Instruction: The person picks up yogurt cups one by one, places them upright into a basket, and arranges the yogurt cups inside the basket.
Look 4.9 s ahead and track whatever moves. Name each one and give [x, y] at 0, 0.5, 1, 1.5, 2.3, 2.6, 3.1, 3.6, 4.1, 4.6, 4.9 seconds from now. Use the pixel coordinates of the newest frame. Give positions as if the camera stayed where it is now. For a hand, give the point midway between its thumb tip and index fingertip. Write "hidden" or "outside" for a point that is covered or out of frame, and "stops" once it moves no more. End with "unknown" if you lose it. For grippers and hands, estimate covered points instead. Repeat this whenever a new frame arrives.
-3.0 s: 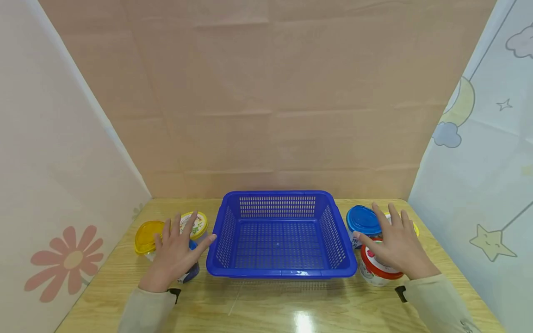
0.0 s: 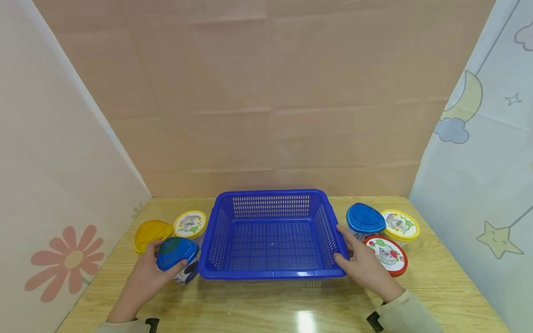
yogurt cup with blue triangular lid: [180, 258] [178, 253] [179, 245] [180, 237] [184, 224] [186, 221] [195, 213] [211, 207] [226, 205] [232, 203] [235, 206]
left hand: [174, 254] [172, 249] [173, 240] [175, 232] [178, 217] [180, 214] [190, 206] [206, 198] [223, 198] [231, 195] [233, 197]

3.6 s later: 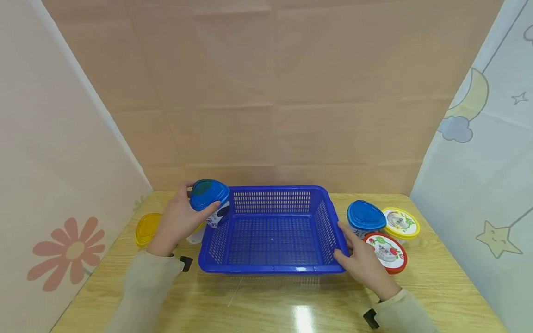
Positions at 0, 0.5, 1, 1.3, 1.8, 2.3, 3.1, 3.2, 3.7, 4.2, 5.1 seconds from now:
yogurt cup with blue triangular lid: [211, 202] [226, 200] [232, 198] [235, 201] [239, 205] stops
left hand: [206, 193] [223, 193] [231, 191] [234, 192] [239, 196] stops

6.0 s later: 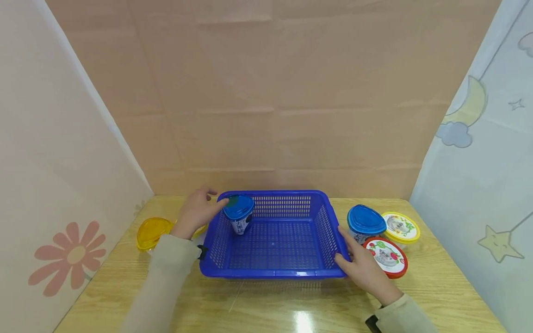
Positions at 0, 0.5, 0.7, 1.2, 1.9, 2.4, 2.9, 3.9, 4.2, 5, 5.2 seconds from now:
yogurt cup with yellow triangular lid: [154, 234] [154, 234] [154, 234] [154, 234] [158, 237] [159, 237] [159, 236] [155, 233] [155, 230] [154, 220] [155, 217]
left hand: [223, 198] [172, 211] [155, 218] [144, 223] [147, 229] [150, 230] [151, 230] [147, 228] [145, 224] [143, 214] [144, 212]

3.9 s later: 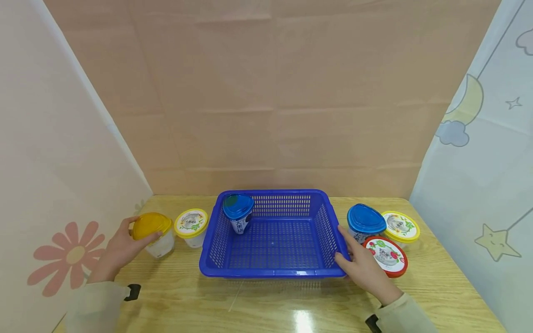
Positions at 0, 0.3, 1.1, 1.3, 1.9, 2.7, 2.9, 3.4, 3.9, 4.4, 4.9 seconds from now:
yogurt cup with yellow triangular lid: [154, 233] [153, 231] [152, 220] [153, 218] [156, 211] [181, 207] [185, 206] [202, 209] [212, 214] [218, 219] [223, 228]
left hand: [146, 228] [145, 224] [143, 214] [143, 212] [146, 206] [171, 198] [178, 197] [197, 201] [208, 206] [216, 212] [221, 220]

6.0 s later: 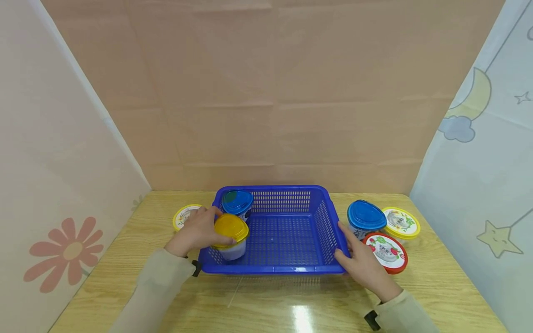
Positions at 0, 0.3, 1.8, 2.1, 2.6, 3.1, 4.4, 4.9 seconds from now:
yogurt cup with round yellow-rimmed white lid: [187, 219] [187, 219] [187, 219] [187, 219] [193, 224] [193, 223] [189, 213] [187, 201]
left hand: [230, 232] [232, 237] [200, 211] [191, 213] [191, 217] [194, 220] [188, 211] [187, 197]

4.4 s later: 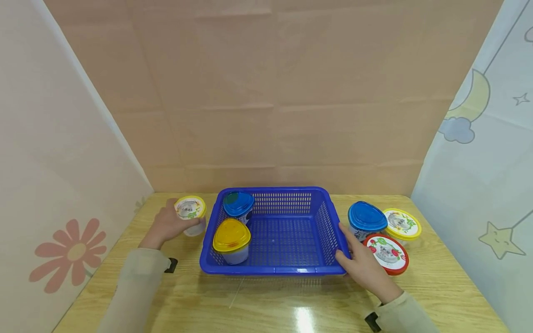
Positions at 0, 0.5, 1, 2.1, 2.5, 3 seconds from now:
yogurt cup with round yellow-rimmed white lid: [191, 215] [190, 202] [198, 191] [240, 184] [253, 187] [265, 191]
left hand: [190, 213] [189, 199] [199, 189] [241, 180] [256, 183] [268, 187]

